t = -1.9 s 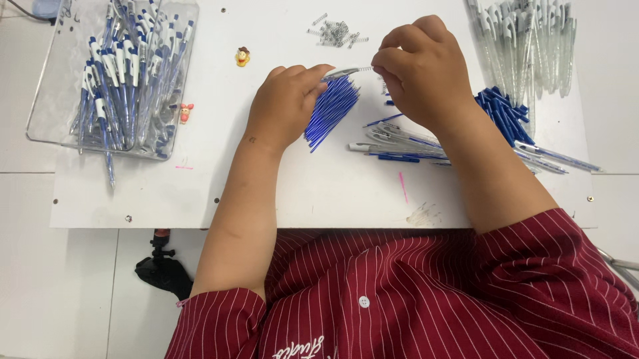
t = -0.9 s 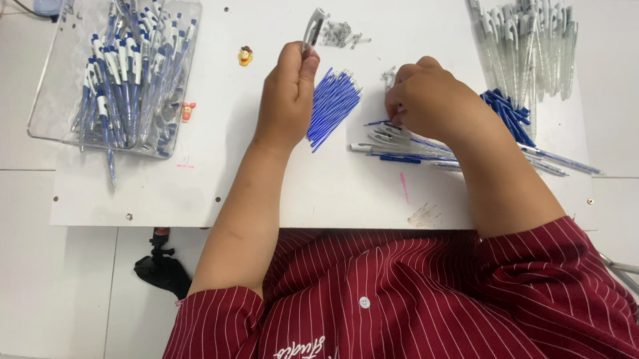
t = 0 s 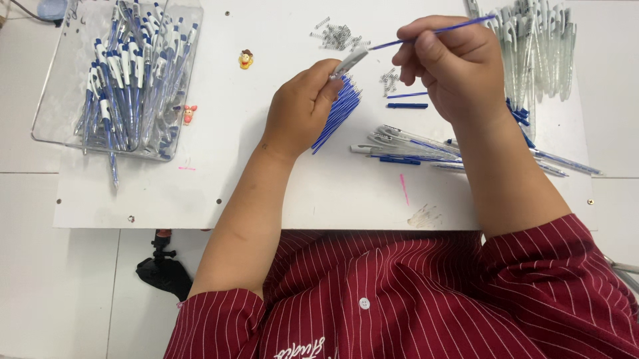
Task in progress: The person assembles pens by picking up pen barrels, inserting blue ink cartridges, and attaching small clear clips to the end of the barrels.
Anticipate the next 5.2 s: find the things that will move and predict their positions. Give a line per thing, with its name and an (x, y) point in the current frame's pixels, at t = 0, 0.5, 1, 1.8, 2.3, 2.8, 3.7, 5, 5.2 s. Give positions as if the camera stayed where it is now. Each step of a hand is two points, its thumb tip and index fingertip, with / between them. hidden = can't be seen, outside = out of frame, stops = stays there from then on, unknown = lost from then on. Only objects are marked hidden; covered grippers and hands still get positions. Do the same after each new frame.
clear pen barrel with white clip: (339, 70) (349, 82) (338, 69) (347, 83) (346, 82) (352, 88) (361, 110) (355, 86) (357, 88)
blue ink cartridge: (431, 32) (395, 54) hidden hidden hidden hidden hidden hidden hidden
dark blue pen plunger: (406, 106) (406, 106) (402, 101) (394, 62) (406, 41) (390, 70) (404, 104) (394, 55) (388, 65)
left hand: (336, 82)/(339, 78) (347, 91)/(338, 100) (335, 81)/(334, 82) (344, 93)/(342, 98) (341, 91)/(344, 90) (346, 96)/(352, 93) (353, 116)/(366, 109) (350, 98)/(343, 113) (356, 100)/(350, 111)
right hand: (420, 33)/(401, 35) (378, 65)/(379, 92) (398, 111)/(393, 106) (409, 37)/(410, 31) (414, 29)/(394, 32) (393, 60)/(397, 50) (384, 83)/(376, 81) (402, 41)/(402, 42) (387, 57)/(390, 66)

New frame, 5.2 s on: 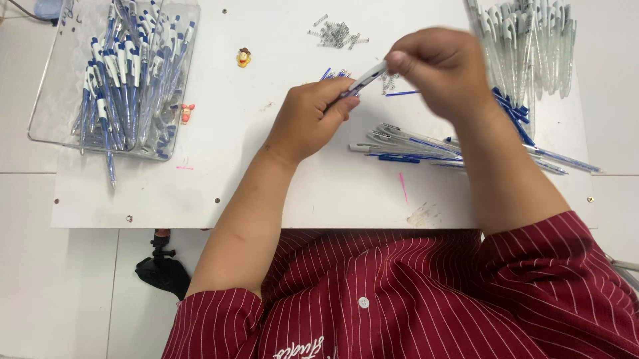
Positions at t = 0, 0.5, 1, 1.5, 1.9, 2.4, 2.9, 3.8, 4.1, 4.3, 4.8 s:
clear pen barrel with white clip: (355, 87) (354, 86) (356, 86) (96, 48) (128, 64) hidden hidden hidden hidden hidden hidden
clear pen barrel with white clip: hidden hidden hidden hidden hidden hidden (476, 46) (315, 46) (339, 64) (340, 64) (341, 69)
left hand: (354, 98)/(348, 110) (350, 100)/(344, 109) (354, 101)/(356, 105) (97, 74)/(98, 46) (127, 87)/(115, 70) (127, 73)/(133, 53) (315, 46)/(336, 40) (320, 50)/(325, 64) (341, 75)/(340, 70) (341, 75)/(340, 70) (344, 80)/(342, 77)
right hand: (386, 55)/(389, 64) (387, 53)/(391, 60) (388, 53)/(384, 59) (459, 18)/(461, 12) (480, 24)/(487, 21) (498, 60)/(506, 62) (503, 62)/(496, 46) (399, 59)/(391, 53) (393, 73)/(389, 71) (392, 76)/(391, 74) (397, 75)/(380, 66)

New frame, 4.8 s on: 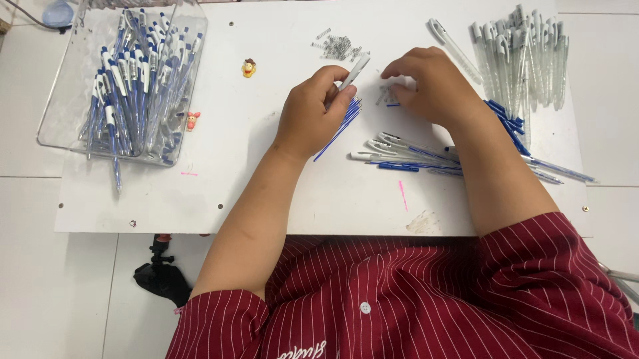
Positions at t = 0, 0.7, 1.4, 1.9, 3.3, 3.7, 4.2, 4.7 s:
clear pen barrel with white clip: (345, 82) (350, 88) (356, 94) (342, 78) (344, 85) (356, 95) (355, 92) (352, 89)
small metal spring: (387, 84) (380, 69) (388, 75) hidden hidden hidden hidden hidden
blue ink cartridge: (394, 105) (394, 105) (394, 105) (393, 102) (374, 64) (383, 83) (387, 76) (383, 72)
dark blue pen plunger: hidden hidden hidden hidden hidden (453, 121) (418, 75) (417, 49)
left hand: (348, 92)/(347, 89) (352, 97)/(351, 89) (354, 100)/(359, 99) (344, 85)/(344, 81) (344, 91)/(346, 91) (353, 101)/(348, 101) (353, 97)/(351, 104) (351, 96)/(350, 96)
right hand: (398, 87)/(383, 79) (389, 70)/(384, 70) (388, 72)/(384, 66) (384, 105)/(383, 102) (418, 64)/(429, 72) (446, 129)/(475, 126) (423, 64)/(419, 75) (423, 40)/(423, 37)

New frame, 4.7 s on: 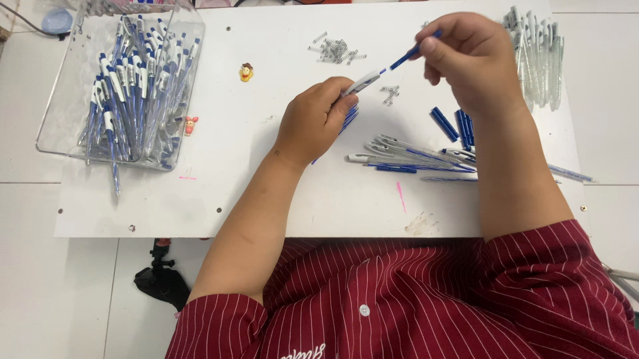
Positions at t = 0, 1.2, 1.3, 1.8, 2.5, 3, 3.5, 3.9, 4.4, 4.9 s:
clear pen barrel with white clip: (350, 91) (354, 91) (353, 89) (353, 94) (356, 98) (355, 99) (357, 99) (307, 72) (134, 53) hidden
dark blue pen plunger: (414, 50) (402, 54) (402, 54) (394, 65) (391, 72) (387, 74) (388, 77) hidden hidden hidden
clear pen barrel with white clip: (453, 44) (453, 44) (453, 44) (453, 44) (453, 44) (453, 44) (453, 44) (453, 44) (453, 44) (442, 31)
left hand: (349, 97)/(349, 98) (354, 98)/(362, 98) (354, 97)/(361, 97) (351, 107)/(354, 109) (357, 110)/(364, 111) (353, 110)/(355, 117) (355, 110)/(355, 118) (305, 71)/(309, 57) (132, 73)/(135, 60) (255, 49)/(261, 36)
right hand: (420, 40)/(420, 37) (424, 35)/(414, 40) (423, 37)/(414, 41) (402, 52)/(395, 59) (397, 73)/(382, 65) (395, 70)/(392, 81) (395, 71)/(394, 82) (422, 36)/(419, 43) (490, 22)/(482, 37) (439, 48)/(442, 51)

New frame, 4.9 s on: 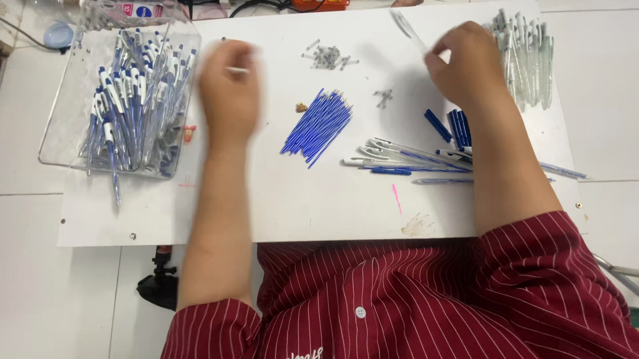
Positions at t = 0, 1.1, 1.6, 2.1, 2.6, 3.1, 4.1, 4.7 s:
clear pen barrel with white clip: (419, 44) (328, 81) (331, 87) (332, 89) (337, 94) (334, 93) (337, 99) (341, 104)
tangle of small metal springs: (383, 98) (384, 87) (361, 89) (355, 101) (355, 105) (357, 107) stops
small metal spring: hidden hidden hidden hidden (362, 103) (374, 105) hidden (378, 136)
left hand: (248, 61)/(254, 48) (329, 93)/(330, 98) (349, 107)/(345, 86) (350, 107)/(353, 102) (351, 108)/(352, 109) (338, 106)/(334, 115) (337, 108)/(323, 120) (336, 112)/(336, 116)
right hand: (429, 54)/(432, 56) (395, 83)/(392, 86) (371, 86)/(370, 81) (361, 102)/(362, 92) (367, 91)/(366, 108) (379, 106)/(377, 106) (383, 95)/(380, 83) (387, 136)/(380, 128)

